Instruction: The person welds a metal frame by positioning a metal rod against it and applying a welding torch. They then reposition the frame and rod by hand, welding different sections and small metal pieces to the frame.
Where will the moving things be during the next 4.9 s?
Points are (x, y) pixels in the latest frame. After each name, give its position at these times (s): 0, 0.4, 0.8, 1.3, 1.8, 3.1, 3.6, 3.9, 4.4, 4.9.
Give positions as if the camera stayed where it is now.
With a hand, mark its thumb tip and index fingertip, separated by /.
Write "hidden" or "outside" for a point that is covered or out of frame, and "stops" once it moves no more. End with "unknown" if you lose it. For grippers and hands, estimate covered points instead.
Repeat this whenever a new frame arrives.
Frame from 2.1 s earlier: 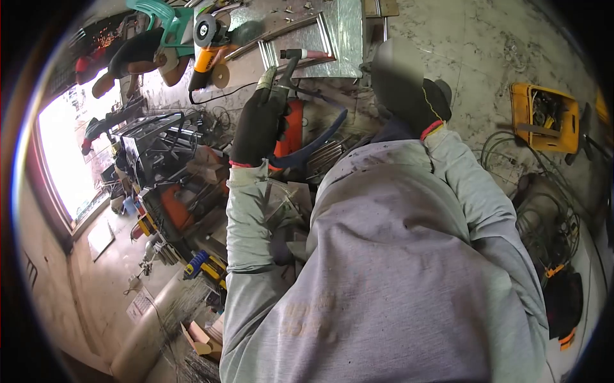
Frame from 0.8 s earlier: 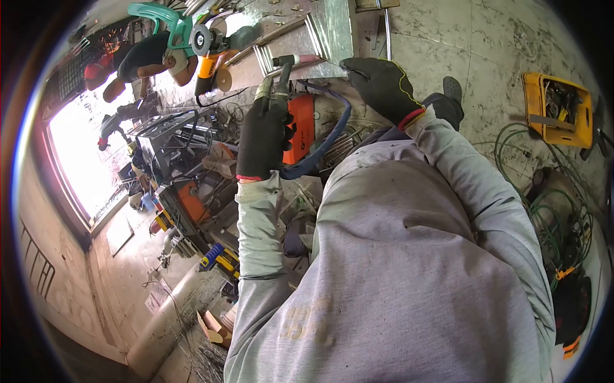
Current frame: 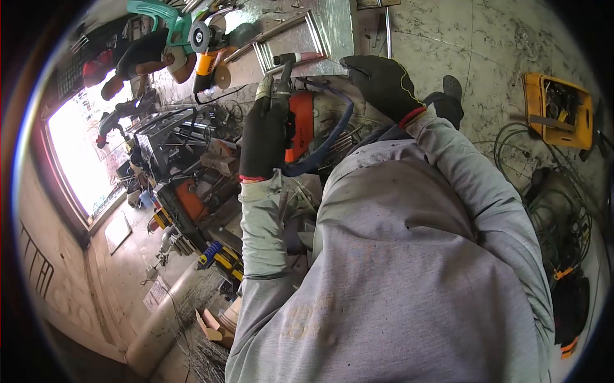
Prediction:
welding torch with pink nozzle: (284, 84) (284, 85) (286, 86) (290, 88) (291, 89) (297, 91) (304, 93) (304, 93) (269, 130) (285, 160)
thin metal filler rod: (338, 63) (338, 62) (339, 61) (353, 66) (340, 62) (342, 62) (356, 67) (344, 61) (435, 43) (420, 56)
left hand: (289, 123)/(290, 112) (282, 105)/(287, 99) (285, 106)/(289, 102) (290, 106)/(296, 109) (293, 111)/(297, 111) (301, 112)/(306, 119) (311, 113)/(300, 106) (311, 115)/(287, 98) (291, 141)/(273, 131) (293, 150)/(298, 147)
right hand: (354, 72)/(347, 61) (355, 73)/(353, 66) (354, 72)/(347, 61) (354, 73)/(351, 63) (356, 69)/(347, 60) (357, 69)/(348, 59) (356, 71)/(350, 63) (356, 72)/(349, 59) (444, 60)/(435, 39) (427, 53)/(413, 42)

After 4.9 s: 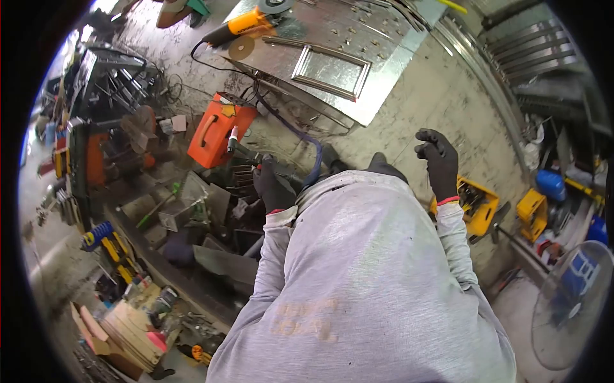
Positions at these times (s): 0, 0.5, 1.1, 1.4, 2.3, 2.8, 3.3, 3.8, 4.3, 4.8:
welding torch with pink nozzle: (251, 163) (252, 166) (276, 190) (305, 191) (326, 146) (332, 156) (343, 147) (346, 147) (362, 131) (365, 125)
rectangular steel tube frame: (331, 72) (331, 72) (318, 65) (326, 48) (336, 48) (338, 69) stops
thin metal filler rod: (422, 143) (364, 87) hidden hidden (358, 40) (363, 66) (362, 62) (399, 55) (392, 95) (382, 94)
left hand: (266, 158)/(270, 157) (263, 163)/(265, 159) (288, 184)/(287, 184) (315, 184)/(308, 184) (337, 157)/(312, 144) (356, 161)/(340, 153) (365, 160)/(347, 151) (369, 163)/(350, 155) (380, 144)/(371, 140) (375, 144)/(374, 143)
right hand: (429, 143)/(423, 132) (367, 89)/(361, 78) (319, 84)/(317, 76) (326, 43)/(329, 47) (342, 34)/(348, 39) (356, 56)/(356, 58) (360, 57)/(358, 59) (398, 49)/(383, 46) (409, 85)/(393, 79) (392, 101)/(385, 92)

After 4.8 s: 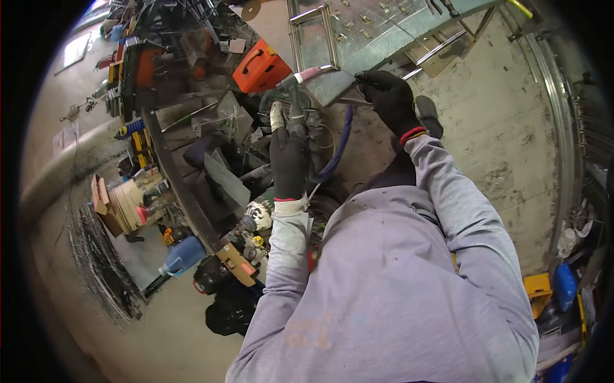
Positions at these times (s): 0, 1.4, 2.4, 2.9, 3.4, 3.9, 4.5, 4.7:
welding torch with pink nozzle: (296, 107) (304, 104) (273, 137) (276, 127) (279, 131) (283, 114) (284, 107) (283, 107)
rectangular steel tube frame: (315, 41) (315, 41) (294, 42) stops
thin metal filler rod: (353, 78) (351, 75) (328, 69) (316, 66) (324, 78) (332, 91) (318, 74) (320, 72)
left hand: (297, 128)/(301, 127) (305, 122)/(305, 121) (282, 151)/(268, 138) (282, 141)/(270, 129) (286, 145)/(279, 137) (288, 130)/(274, 114) (287, 120)/(291, 118) (285, 121)/(289, 119)
right hand: (363, 87)/(359, 76) (364, 81)/(360, 73) (314, 51)/(309, 47) (327, 65)/(321, 58) (311, 58)/(308, 56) (340, 88)/(336, 83) (331, 80)/(325, 70) (332, 77)/(326, 67)

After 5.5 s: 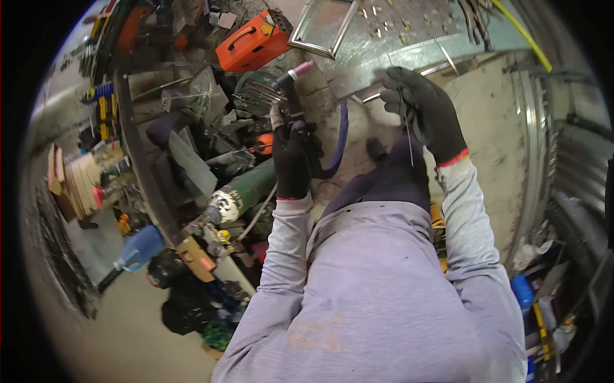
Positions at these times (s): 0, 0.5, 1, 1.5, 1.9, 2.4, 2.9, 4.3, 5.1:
welding torch with pink nozzle: (295, 108) (322, 129) (365, 104) (375, 95) (373, 93) (374, 91) (374, 89) (374, 88) (378, 91)
rectangular steel tube frame: (324, 24) (324, 24) (315, 31) (318, 35) (319, 37) (320, 37) (319, 43) stops
thin metal filler rod: (403, 107) (370, 44) (324, 41) (334, 49) (335, 51) (335, 48) (336, 49) (336, 50) hidden
left hand: (297, 122)/(299, 115) (334, 144)/(340, 136) (384, 115)/(389, 108) (391, 99)/(394, 95) (390, 96)/(393, 93) (389, 94)/(393, 90) (392, 90)/(395, 87) (398, 86)/(396, 87) (394, 91)/(392, 90)
right hand: (411, 86)/(392, 71) (372, 23)/(364, 29) (322, 35)/(316, 33) (315, 44)/(308, 42) (315, 43)/(310, 42) (316, 40)/(308, 40) (318, 42)/(309, 43) (320, 42)/(310, 43) (315, 37)/(303, 37)

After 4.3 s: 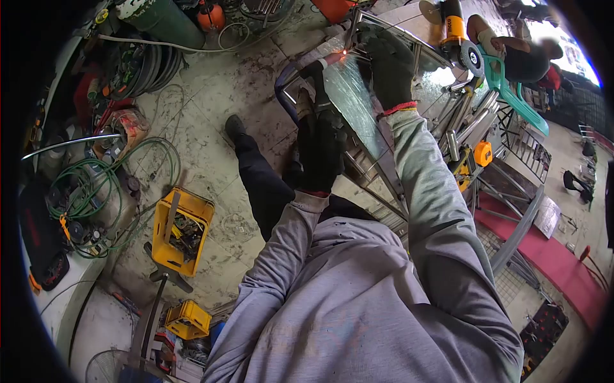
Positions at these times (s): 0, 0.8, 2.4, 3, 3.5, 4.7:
left hand: (333, 122)/(330, 120) (328, 119)/(326, 117) (324, 121)/(325, 118) (326, 120)/(326, 118) (330, 124)/(313, 108) (323, 119)/(322, 115)

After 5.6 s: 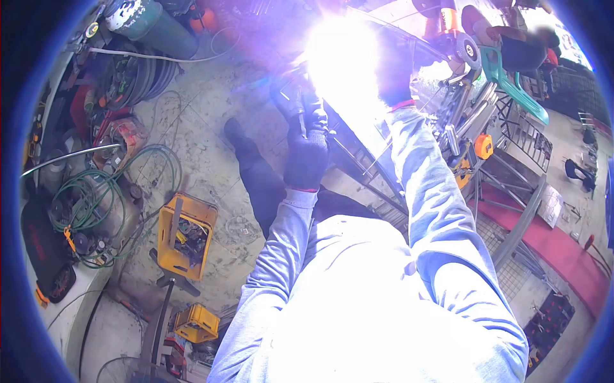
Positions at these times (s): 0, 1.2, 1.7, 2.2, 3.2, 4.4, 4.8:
welding torch with pink nozzle: (312, 101) (196, 133) (165, 102) (164, 51) (222, 3) outside outside
thin metal filler rod: hidden (415, 87) (396, 140) (400, 139) (405, 141) hidden hidden
left hand: (323, 128)/(316, 112) (193, 132)/(210, 130) (160, 99)/(169, 99) (161, 50)/(171, 53) (223, 3)/(228, 7) outside outside
right hand: (367, 49)/(366, 33) (424, 86)/(416, 79) (406, 113)/(403, 128) (391, 120)/(394, 141) (406, 126)/(401, 140) (378, 64)/(379, 54) (381, 55)/(385, 48)

